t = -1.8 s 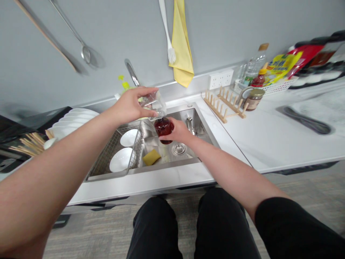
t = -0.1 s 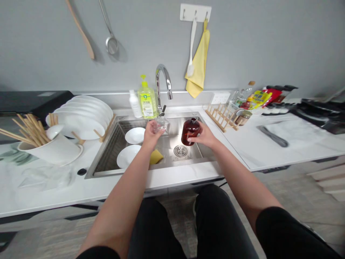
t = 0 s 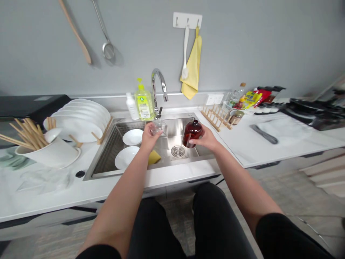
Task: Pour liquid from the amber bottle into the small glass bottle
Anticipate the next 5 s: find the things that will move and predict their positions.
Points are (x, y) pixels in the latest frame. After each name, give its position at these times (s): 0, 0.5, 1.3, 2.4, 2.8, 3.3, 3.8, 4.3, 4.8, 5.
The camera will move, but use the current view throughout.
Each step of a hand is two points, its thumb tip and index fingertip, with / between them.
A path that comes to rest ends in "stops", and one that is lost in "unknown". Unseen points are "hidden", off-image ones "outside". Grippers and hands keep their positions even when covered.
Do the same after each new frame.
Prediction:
amber bottle: (192, 134) (234, 139) (244, 135) (242, 137) stops
small clear glass bottle: (158, 129) (159, 137) (161, 144) (169, 154) (169, 155) (170, 157) (170, 157) (172, 152) stops
white pump cap with tube: hidden hidden hidden hidden hidden (45, 185) (104, 162) (153, 148) (153, 150) (156, 150)
left hand: (162, 131)/(155, 125) (165, 142)/(155, 133) (167, 150)/(156, 141) (157, 159)/(154, 149) (89, 176)/(81, 177) (75, 182)/(56, 187) (105, 168)/(98, 168) (148, 144)/(150, 151) (150, 145)/(150, 155) (156, 147)/(153, 156)
right hand: (189, 143)/(190, 128) (231, 143)/(239, 135) (227, 151)/(236, 138) (172, 164)/(173, 150) (170, 164)/(172, 151) (171, 166)/(172, 153) (171, 167)/(172, 153) (173, 159)/(175, 146) stops

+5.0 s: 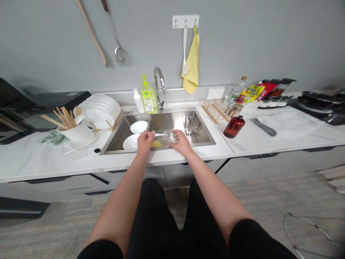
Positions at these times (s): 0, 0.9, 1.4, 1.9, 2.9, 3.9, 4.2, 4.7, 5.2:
left hand: (154, 131)/(151, 139) (163, 138)/(160, 134) (162, 139)/(158, 130) (157, 138)/(158, 130) (163, 139)/(161, 135) (162, 140)/(161, 133) (163, 140)/(162, 135) (164, 138)/(160, 132) (164, 139)/(159, 130)

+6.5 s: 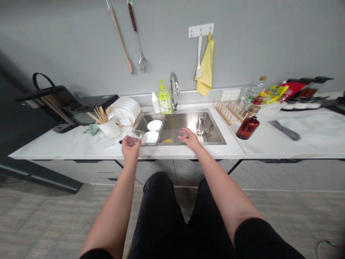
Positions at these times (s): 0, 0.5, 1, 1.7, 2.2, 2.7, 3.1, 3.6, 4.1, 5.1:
small clear glass bottle: (135, 137) (118, 141) (101, 146) (97, 145) stops
right hand: (178, 137)/(180, 129) (178, 137)/(180, 132) (178, 136)/(179, 133) (178, 137)/(179, 133) (188, 140)/(190, 137) (237, 132)/(262, 125) (236, 132)/(250, 127) stops

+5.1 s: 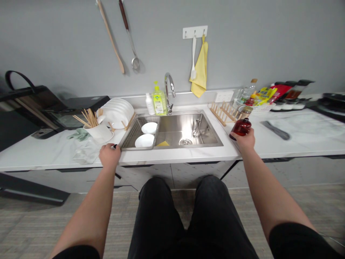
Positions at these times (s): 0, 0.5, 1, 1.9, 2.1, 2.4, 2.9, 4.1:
amber bottle: (241, 128) (241, 129) (233, 142) (200, 198) (202, 201) (199, 202) (195, 201) (180, 190)
black bottle cap: (114, 146) (115, 146) (116, 145) (190, 189) (191, 191) (190, 191) (188, 192) (162, 182)

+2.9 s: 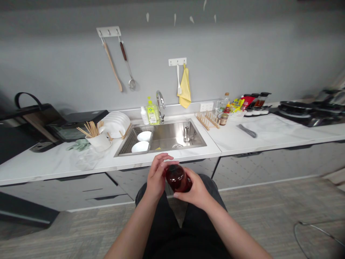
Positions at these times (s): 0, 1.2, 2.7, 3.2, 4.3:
amber bottle: (179, 179) (170, 177) (107, 146) stops
black bottle cap: (172, 169) (155, 168) (101, 139) stops
left hand: (167, 163)/(167, 156) (164, 167)/(162, 167) (144, 143)/(142, 138) (148, 146)/(143, 141) (113, 137)/(103, 142)
right hand: (174, 194)/(176, 170) (164, 189)/(166, 167) (192, 141)/(193, 137) (190, 141)/(192, 136) (192, 139)/(195, 137)

